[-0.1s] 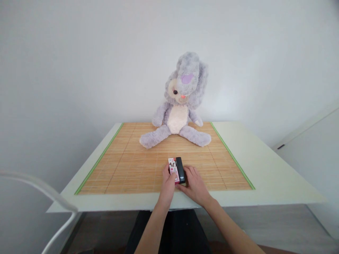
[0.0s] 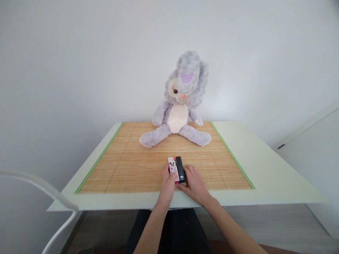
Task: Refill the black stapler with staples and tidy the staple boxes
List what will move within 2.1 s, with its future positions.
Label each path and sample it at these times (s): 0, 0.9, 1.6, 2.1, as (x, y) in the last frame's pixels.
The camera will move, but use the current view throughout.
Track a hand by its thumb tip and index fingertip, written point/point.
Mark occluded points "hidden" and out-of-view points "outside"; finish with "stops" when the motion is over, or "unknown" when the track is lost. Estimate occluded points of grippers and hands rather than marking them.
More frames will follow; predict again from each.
black stapler with red and white staple boxes: (177, 170) (215, 168) stops
right hand: (178, 184)/(180, 169) (219, 182)/(219, 171) stops

